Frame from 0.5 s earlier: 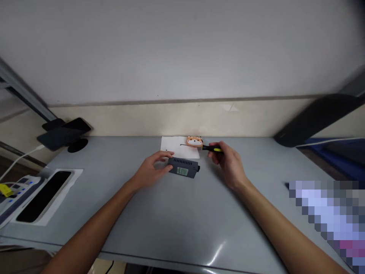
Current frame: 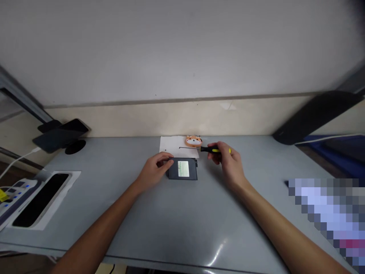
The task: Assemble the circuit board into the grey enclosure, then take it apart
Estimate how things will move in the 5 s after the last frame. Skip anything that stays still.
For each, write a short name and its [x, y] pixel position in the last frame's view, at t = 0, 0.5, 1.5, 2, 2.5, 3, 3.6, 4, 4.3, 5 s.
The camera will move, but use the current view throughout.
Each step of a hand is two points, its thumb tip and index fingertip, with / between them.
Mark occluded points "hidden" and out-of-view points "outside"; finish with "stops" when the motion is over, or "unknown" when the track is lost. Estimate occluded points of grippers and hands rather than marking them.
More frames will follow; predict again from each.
black and yellow screwdriver: [208, 149] [209, 148] [203, 156] [202, 158] [203, 157] [188, 152] [188, 153] [212, 144] [218, 151] [216, 151]
left hand: [173, 161]/[174, 158] [177, 172]/[177, 160] [162, 153]/[171, 156] [171, 169]/[171, 157] [171, 169]/[171, 161] [167, 169]/[171, 164] [164, 162]/[164, 149] [177, 156]/[181, 143] [185, 168]/[190, 157] [187, 168]/[191, 159]
right hand: [219, 140]/[208, 147] [221, 140]/[210, 146] [215, 145]/[204, 153] [212, 147]/[201, 154] [214, 145]/[204, 153] [191, 152]/[185, 150] [194, 149]/[187, 150] [227, 137]/[214, 143] [228, 138]/[219, 147] [226, 139]/[218, 148]

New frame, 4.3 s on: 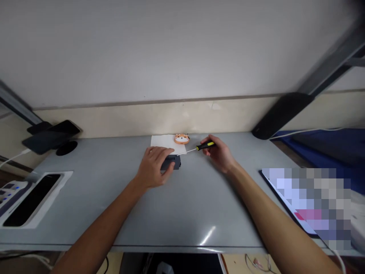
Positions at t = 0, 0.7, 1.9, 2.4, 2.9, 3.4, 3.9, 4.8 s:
black and yellow screwdriver: [201, 147] [200, 147] [200, 148] [202, 146] [202, 144] [205, 142] [207, 140] [205, 167]
left hand: [171, 163]/[175, 152] [173, 163]/[177, 154] [173, 162]/[176, 157] [173, 163]/[177, 158] [174, 162]/[179, 158] [166, 163]/[169, 148] [163, 161]/[166, 156] [166, 156]/[168, 159]
right hand: [209, 135]/[202, 144] [207, 136]/[201, 144] [207, 137]/[202, 144] [209, 136]/[204, 143] [211, 135]/[205, 141] [214, 134]/[208, 139] [218, 132]/[210, 137] [205, 160]/[204, 169]

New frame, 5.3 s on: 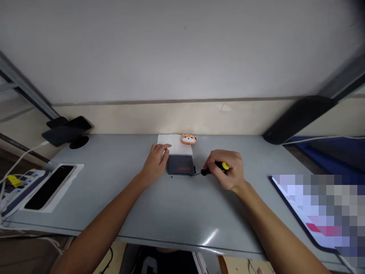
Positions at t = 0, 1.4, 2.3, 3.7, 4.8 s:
black and yellow screwdriver: [209, 170] [209, 169] [204, 160] [201, 162] [200, 166]
grey enclosure cover: [180, 165] [180, 165] [180, 164] [182, 165] [165, 178]
left hand: [168, 151]/[173, 148] [170, 154]/[176, 155] [179, 170]/[181, 162] [163, 144]/[162, 147] [168, 160]/[171, 164]
right hand: [209, 164]/[209, 173] [212, 161]/[209, 170] [213, 151]/[206, 158] [208, 154]/[203, 161] [205, 155]/[202, 164]

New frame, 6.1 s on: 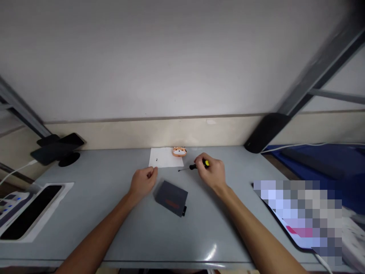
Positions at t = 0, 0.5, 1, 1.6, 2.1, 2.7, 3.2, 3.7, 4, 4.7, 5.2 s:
black and yellow screwdriver: [194, 166] [191, 166] [187, 169] [191, 165] [193, 166] [195, 166] [198, 168] [202, 167] [208, 173] [205, 175] [202, 176]
grey enclosure cover: [172, 198] [172, 198] [172, 198] [172, 198] [172, 198] [172, 198] [172, 197] [171, 187] stops
small black screw: [179, 170] [168, 173] hidden hidden hidden hidden hidden hidden hidden hidden hidden
left hand: [157, 169]/[149, 180] [163, 172]/[166, 173] [164, 176]/[164, 181] [154, 152]/[152, 157] [156, 155]/[154, 160] [155, 153]/[153, 160] [163, 208]/[170, 179] [167, 196]/[168, 178] [167, 199]/[170, 178] stops
right hand: [199, 160]/[197, 164] [197, 157]/[193, 164] [192, 159]/[188, 166] [197, 157]/[193, 163] [198, 157]/[195, 163] [200, 157]/[197, 163] [203, 158]/[199, 165] [209, 156]/[205, 162] [208, 160]/[209, 169] [208, 162]/[207, 170] [205, 164]/[204, 172]

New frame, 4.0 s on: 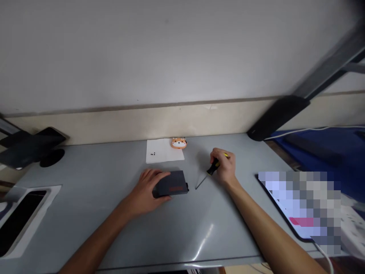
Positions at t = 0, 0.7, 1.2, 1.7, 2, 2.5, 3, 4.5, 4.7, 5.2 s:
black and yellow screwdriver: [212, 168] [210, 170] [207, 172] [195, 185] [182, 192] [197, 174] [198, 179] [203, 154] [191, 157] [169, 163]
grey enclosure cover: [171, 183] [173, 184] [173, 184] [176, 185] [176, 187] [190, 184] [195, 183] [199, 183] stops
enclosure base with green circuit board: hidden hidden hidden [159, 188] [161, 188] [164, 184] [165, 182] stops
left hand: [168, 196]/[170, 174] [166, 198]/[172, 176] [168, 198]/[171, 176] [171, 202]/[174, 176] [170, 206]/[173, 175] [164, 198]/[169, 174] [164, 198]/[166, 172] [175, 153]/[173, 152] [164, 152]/[165, 153] [158, 165]/[158, 175]
right hand: [213, 153]/[213, 164] [213, 157]/[212, 166] [211, 159]/[209, 168] [203, 173]/[199, 185] [186, 184]/[186, 193] [204, 160]/[201, 171] [206, 165]/[203, 177] [217, 143]/[209, 147] [199, 141]/[193, 149] [168, 152]/[168, 157]

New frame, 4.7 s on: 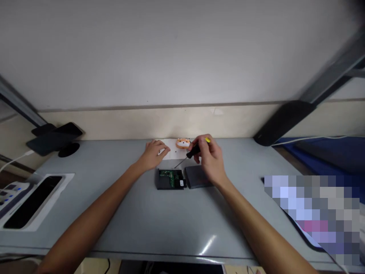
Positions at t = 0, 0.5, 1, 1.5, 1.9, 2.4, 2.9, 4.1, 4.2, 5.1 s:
black and yellow screwdriver: [193, 151] [172, 157] [169, 156] [165, 157] [164, 156] [167, 154] [170, 151] [168, 154] stops
left hand: [169, 151]/[170, 153] [162, 162]/[162, 172] [164, 164]/[162, 173] [164, 165]/[157, 174] [164, 166]/[158, 174] [164, 166]/[157, 173] [164, 165]/[156, 174] [162, 173]/[158, 177] stops
right hand: [200, 137]/[195, 145] [172, 146]/[172, 152] [169, 146]/[166, 147] [168, 141]/[167, 151] [161, 142]/[163, 146] [173, 139]/[166, 147] [183, 134]/[168, 142] [174, 136]/[167, 145] [175, 136]/[168, 142] [171, 139]/[174, 145]

